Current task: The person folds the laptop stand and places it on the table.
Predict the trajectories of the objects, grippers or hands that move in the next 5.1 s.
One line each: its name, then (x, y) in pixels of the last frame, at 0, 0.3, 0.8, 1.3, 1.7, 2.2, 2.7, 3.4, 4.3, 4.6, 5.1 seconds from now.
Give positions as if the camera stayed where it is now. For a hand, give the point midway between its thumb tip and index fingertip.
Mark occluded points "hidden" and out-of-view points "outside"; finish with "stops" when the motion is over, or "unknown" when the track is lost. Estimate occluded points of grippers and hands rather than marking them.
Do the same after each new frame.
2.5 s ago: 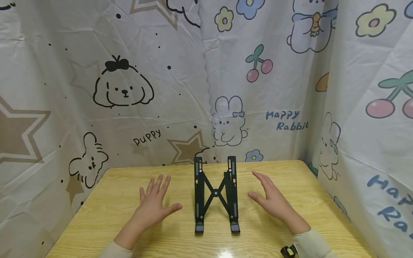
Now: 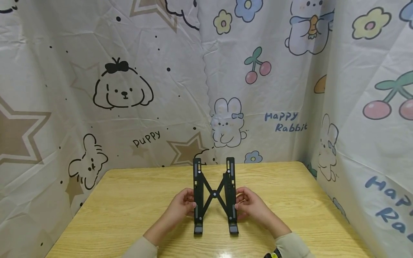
left hand: (197, 197) (196, 196) (197, 196) (199, 196) (202, 194) (207, 193) (209, 194) (207, 203) (211, 215) (210, 214) (206, 211)
right hand: (233, 198) (233, 198) (230, 198) (227, 198) (225, 197) (222, 195) (220, 195) (231, 178) (217, 158) (220, 157) (227, 158)

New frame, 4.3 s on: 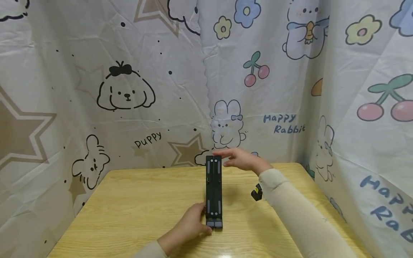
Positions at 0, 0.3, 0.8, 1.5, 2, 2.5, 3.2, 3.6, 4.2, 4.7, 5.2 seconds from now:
black folding laptop stand: (214, 190) (215, 190) (218, 189) (221, 190) stops
left hand: (211, 215) (210, 214) (206, 211) (204, 206) (208, 211) (205, 209) (197, 200) (196, 195) (210, 187) (215, 185) (216, 186)
right hand: (217, 158) (220, 158) (226, 159) (233, 161) (232, 159) (233, 162) (234, 164) (234, 165) (242, 175) (247, 189) (248, 196)

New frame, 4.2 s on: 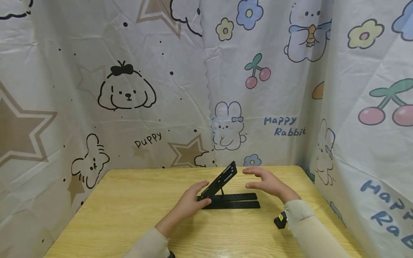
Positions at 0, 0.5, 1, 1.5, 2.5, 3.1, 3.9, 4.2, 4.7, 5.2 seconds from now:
left hand: (210, 189) (214, 186) (216, 188) (215, 186) (211, 180) (209, 182) (207, 181) (207, 181) stops
right hand: (242, 177) (247, 191) (248, 198) (248, 199) (242, 208) (244, 197) (241, 205) (239, 209) (235, 210) (232, 212)

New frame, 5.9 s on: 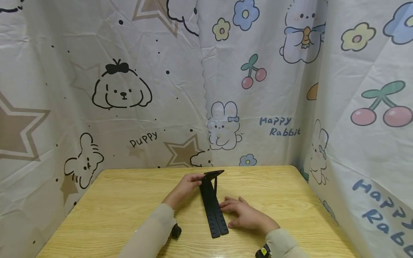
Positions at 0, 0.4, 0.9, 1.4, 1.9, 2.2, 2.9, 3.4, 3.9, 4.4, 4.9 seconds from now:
left hand: (203, 177) (203, 177) (202, 179) (201, 178) (198, 184) (201, 188) (203, 190) (203, 190) (203, 187) (204, 186) (201, 183)
right hand: (223, 214) (218, 216) (218, 214) (218, 198) (217, 190) (216, 190) (214, 190) (214, 190) (214, 189) (214, 187) (214, 184)

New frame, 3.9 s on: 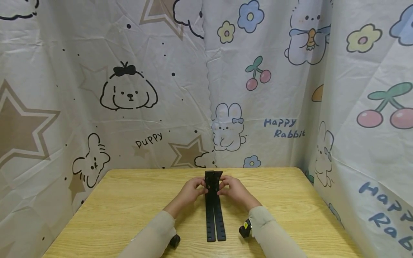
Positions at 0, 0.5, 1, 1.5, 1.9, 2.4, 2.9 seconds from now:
left hand: (207, 188) (208, 187) (205, 183) (206, 184) (206, 186) (207, 192) (206, 197)

